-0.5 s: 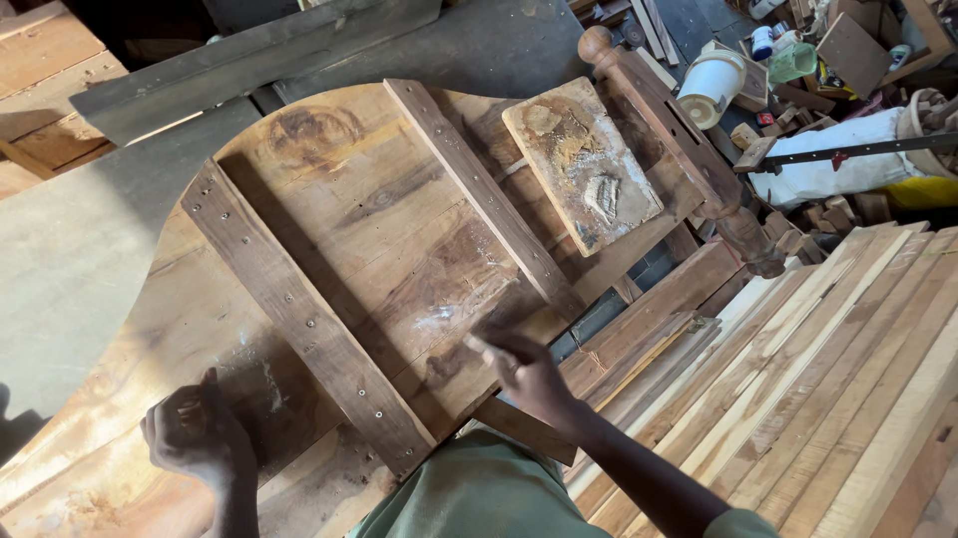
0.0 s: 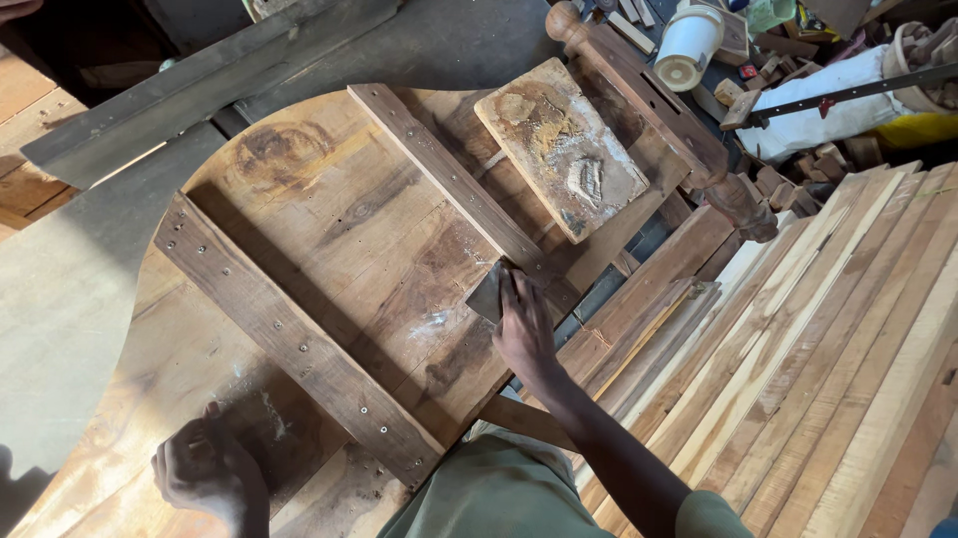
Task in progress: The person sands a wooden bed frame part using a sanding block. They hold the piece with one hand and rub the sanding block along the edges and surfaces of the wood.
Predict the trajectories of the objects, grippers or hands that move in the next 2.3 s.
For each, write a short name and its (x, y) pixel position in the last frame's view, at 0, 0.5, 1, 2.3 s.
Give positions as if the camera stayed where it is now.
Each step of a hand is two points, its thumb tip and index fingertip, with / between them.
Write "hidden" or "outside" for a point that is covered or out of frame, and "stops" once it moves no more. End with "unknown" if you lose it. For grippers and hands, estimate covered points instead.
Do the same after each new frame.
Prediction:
flat blue and white sanding pad: (489, 293) (512, 288) (514, 270) (521, 359)
left hand: (215, 416)/(217, 432) (218, 420)/(219, 435) (221, 414)/(223, 433) outside
right hand: (501, 322)/(509, 273) (521, 314)/(519, 285) (516, 294)/(521, 265) (508, 379)/(505, 366)

